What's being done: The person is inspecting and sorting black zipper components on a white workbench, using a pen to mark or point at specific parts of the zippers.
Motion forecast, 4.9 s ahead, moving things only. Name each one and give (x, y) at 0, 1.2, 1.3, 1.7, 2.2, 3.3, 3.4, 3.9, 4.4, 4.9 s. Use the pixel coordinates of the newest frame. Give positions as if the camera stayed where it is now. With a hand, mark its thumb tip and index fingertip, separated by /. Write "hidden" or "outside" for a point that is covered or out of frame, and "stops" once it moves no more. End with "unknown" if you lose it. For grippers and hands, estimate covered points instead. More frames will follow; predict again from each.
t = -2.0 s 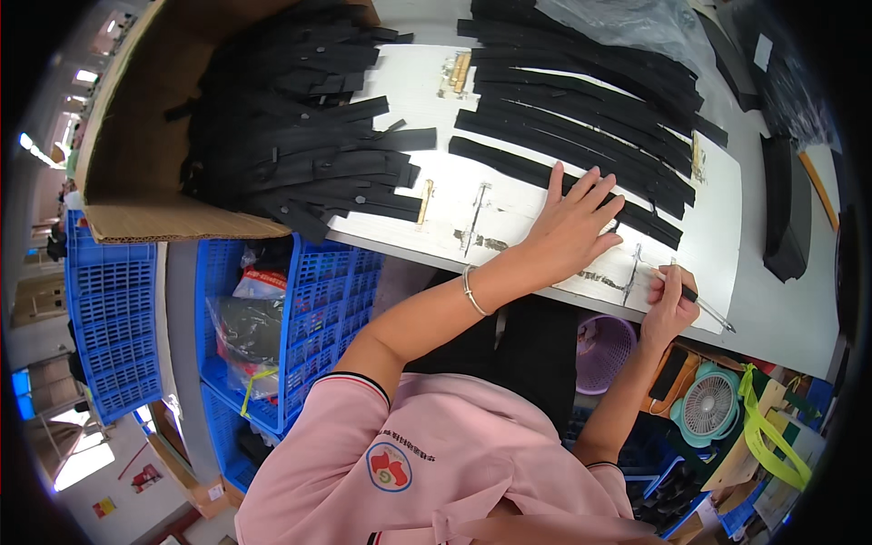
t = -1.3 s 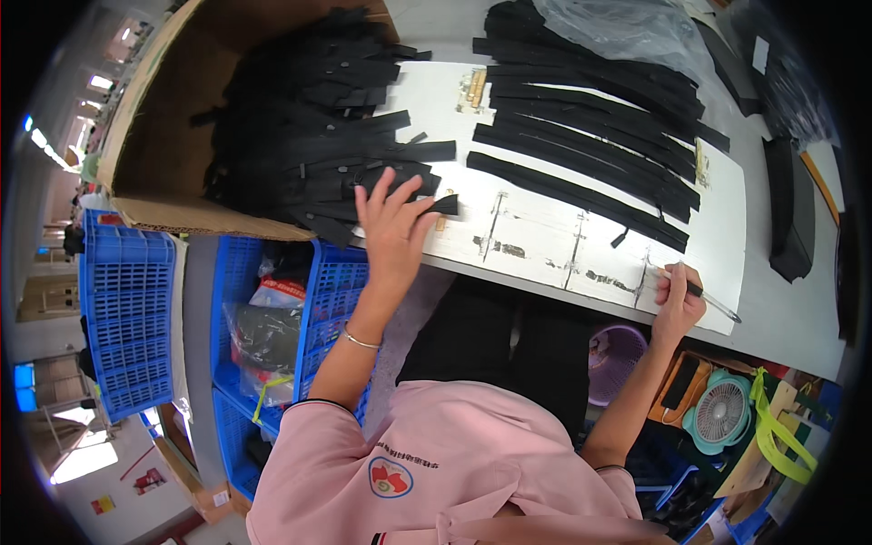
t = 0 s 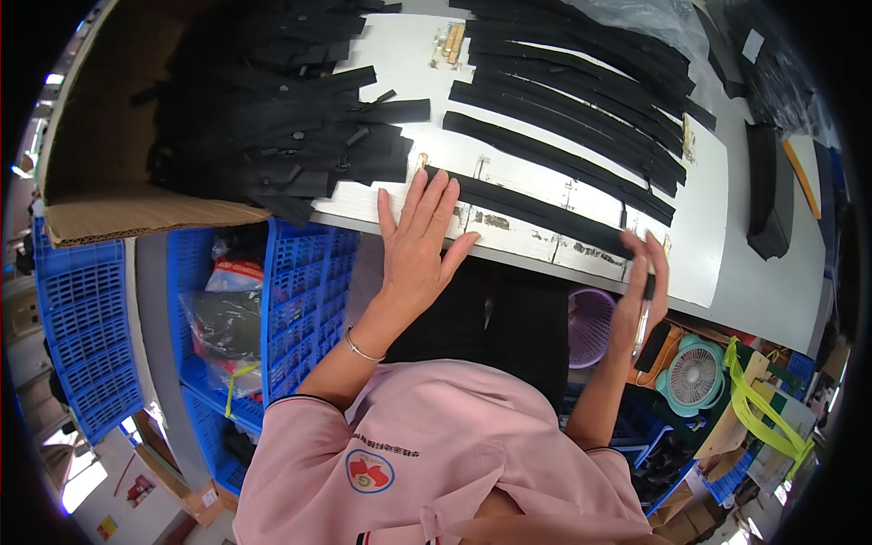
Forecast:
clear pen with black grip: (646, 307) (533, 197) (535, 199) (629, 230) (612, 224) (673, 255) (673, 257) (664, 257) (663, 260) (674, 270)
left hand: (467, 235)/(452, 185) (473, 238)/(454, 187) (473, 238)/(455, 188) (467, 239)/(449, 189) (542, 271)/(541, 218) (534, 255)/(540, 219) (566, 257)/(574, 228) (608, 249)/(613, 241) (607, 249)/(614, 243) (597, 267)/(613, 241)
right hand: (630, 254)/(638, 229) (482, 193)/(485, 194) (482, 195)/(486, 202) (581, 204)/(569, 211) (574, 204)/(568, 214) (651, 233)/(638, 239) (646, 232)/(634, 238) (637, 232)/(628, 237) (635, 241)/(626, 249) (647, 250)/(635, 257)

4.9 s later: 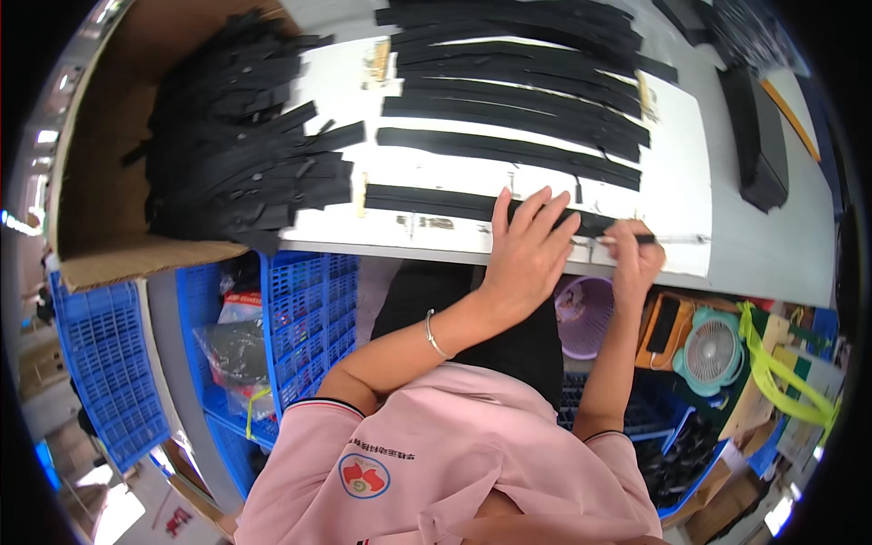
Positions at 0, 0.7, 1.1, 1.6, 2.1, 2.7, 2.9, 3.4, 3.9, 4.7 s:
clear pen with black grip: (654, 240) (663, 242) (657, 240) (651, 239) (577, 299) (608, 284) (610, 281) (544, 234) (484, 193) (473, 197)
black zipper strip: (499, 208) (509, 145) stops
black zipper strip: hidden hidden (273, 153) (267, 152) (463, 217) (492, 214) stops
left hand: (564, 251)/(574, 221) (366, 165)/(375, 128) (320, 147)/(318, 131) (321, 135)/(317, 130) (533, 217)/(536, 197) (437, 239)/(438, 206) (429, 251)/(414, 206) (438, 249)/(422, 205) (442, 249)/(408, 200) (441, 250)/(409, 200)
right hand: (619, 223)/(608, 234) (629, 216)/(618, 221) (622, 215)/(611, 218) (616, 213)/(605, 219) (582, 240)/(588, 221) (602, 252)/(613, 227) (605, 251)/(616, 226) (500, 210)/(490, 190) (436, 187)/(439, 189) (427, 203)/(430, 209)

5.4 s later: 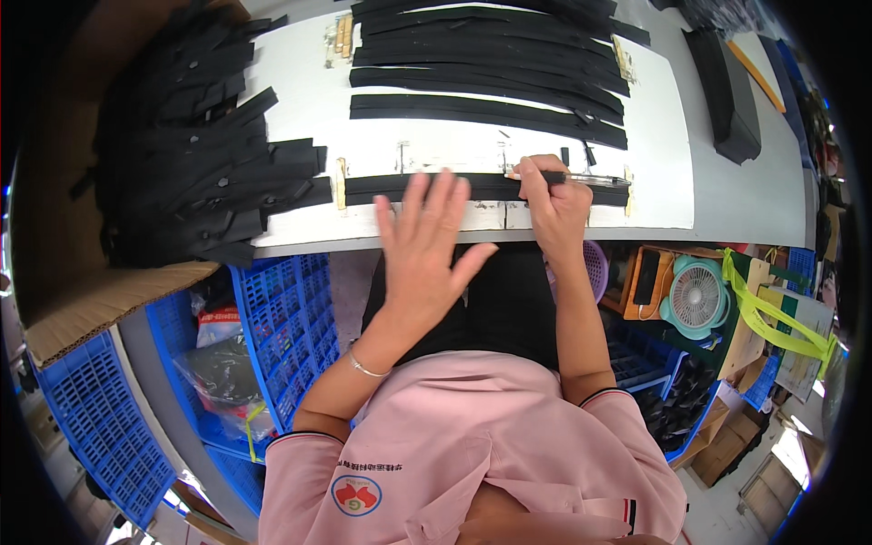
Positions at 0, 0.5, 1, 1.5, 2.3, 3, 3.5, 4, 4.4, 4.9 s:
clear pen with black grip: (567, 177) (558, 182) (654, 192) (636, 187) (628, 192) (622, 217) (601, 197) (655, 188) (597, 248) (608, 243)
black zipper strip: (490, 114) (490, 114) (490, 114) (490, 114) (490, 114) (493, 119) (483, 100) (476, 200) (477, 185) (480, 183)
black zipper strip: (488, 187) (490, 185) (483, 185) (504, 189) (501, 184) (492, 177) (482, 147) (496, 119) stops
left hand: (482, 245)/(456, 183) (493, 235)/(486, 188) (488, 231)/(481, 190) (564, 206)/(572, 188) (567, 198)/(570, 187) (497, 132)/(493, 110) (487, 101)/(483, 93) (465, 206)/(467, 197) (475, 193)/(481, 181) (420, 217)/(416, 177)
right hand: (523, 164)/(520, 177) (517, 176)/(515, 186) (617, 174)/(602, 181) (604, 171)/(592, 180) (598, 180)/(590, 193) (586, 183)/(593, 174) (570, 175)/(586, 160) (637, 154)/(637, 145) (586, 215)/(599, 197) (592, 208)/(605, 187)

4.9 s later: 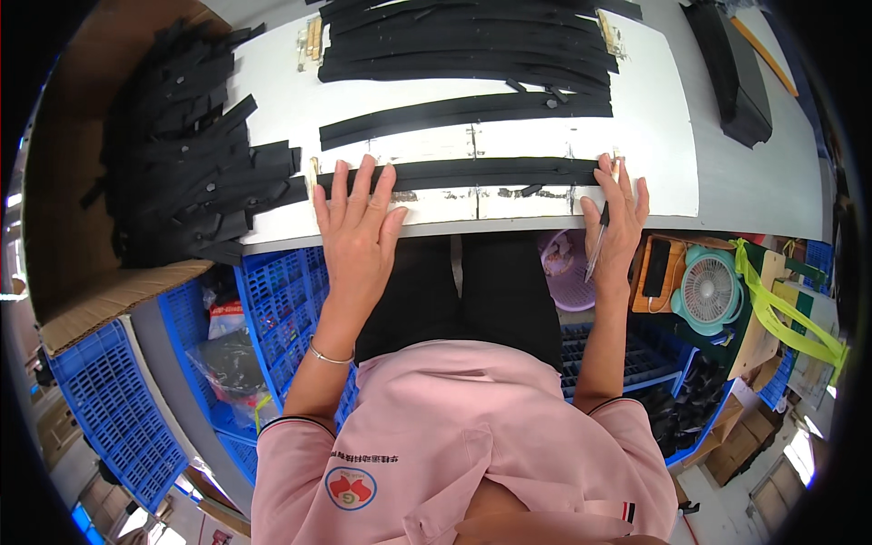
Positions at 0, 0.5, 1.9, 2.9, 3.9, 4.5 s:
clear pen with black grip: (601, 232) (604, 231) (610, 191) (611, 218) (609, 204) (559, 131)
black zipper strip: (461, 173) (463, 167) (467, 133) (463, 174) (465, 150) (471, 149)
left hand: (398, 210)/(390, 171) (401, 212)/(383, 164) (385, 182)/(366, 142) (377, 232)/(360, 187) (464, 164)/(461, 157) (468, 161)/(467, 153)
right hand: (583, 194)/(596, 172) (588, 191)/(599, 172) (595, 160)/(601, 137) (596, 193)/(601, 169) (593, 177)/(603, 155) (509, 131)/(498, 132)

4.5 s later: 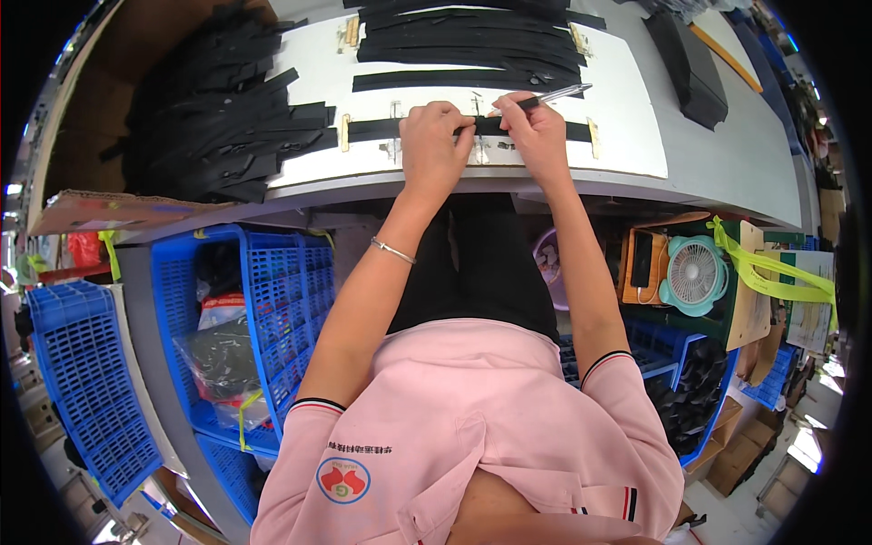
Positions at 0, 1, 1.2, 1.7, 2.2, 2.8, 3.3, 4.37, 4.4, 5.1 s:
clear pen with black grip: (541, 99) (529, 121) (529, 122) (574, 172) (574, 151) (572, 169) (521, 186) (502, 119) (486, 116) (451, 119)
black zipper strip: (470, 127) (467, 136) (468, 134) (460, 138) (468, 90) stops
black zipper strip: hidden hidden hidden hidden hidden (245, 143) (409, 131) (466, 129) stops
left hand: (470, 129)/(469, 124) (469, 138)/(469, 130) (469, 137)/(470, 129) (448, 168)/(439, 131) (360, 106)/(365, 75) (315, 119)/(315, 111) (497, 167)/(488, 120) (422, 179)/(393, 132) stops
right hand: (503, 100)/(493, 105) (489, 124)/(490, 132) (489, 124)/(491, 132) (563, 140)/(564, 123) (569, 134)/(569, 107) (568, 143)/(577, 119) (514, 170)/(519, 141) (468, 117)/(460, 113) (450, 115)/(443, 114) (412, 120)/(415, 129)

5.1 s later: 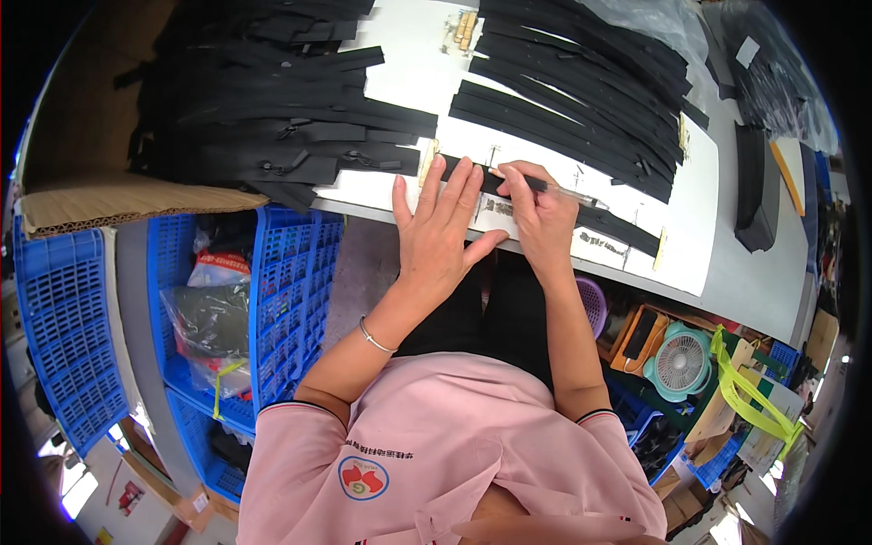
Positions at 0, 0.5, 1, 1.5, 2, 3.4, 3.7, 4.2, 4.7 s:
clear pen with black grip: (548, 188) (557, 197) (618, 216) (614, 214) (609, 215) (654, 230) (653, 231) (676, 250) (676, 247)
black zipper strip: (556, 202) (552, 202) (551, 202) (550, 202) (552, 202) (558, 202) (557, 202) (569, 130) (573, 133)
left hand: (496, 235)/(476, 172) (493, 235)/(474, 172) (491, 235)/(470, 172) (557, 224)/(563, 204) (556, 214)/(560, 205) (608, 232)/(611, 225) (607, 235)/(616, 222) (601, 172)/(606, 135) (370, 128)/(374, 114)
right hand: (507, 173)/(503, 179) (515, 190)/(509, 193) (589, 194)/(580, 204) (583, 194)/(580, 202) (580, 202)/(575, 210) (637, 220)/(625, 228) (637, 223)/(624, 230) (662, 226)/(648, 221) (662, 225)/(647, 219)

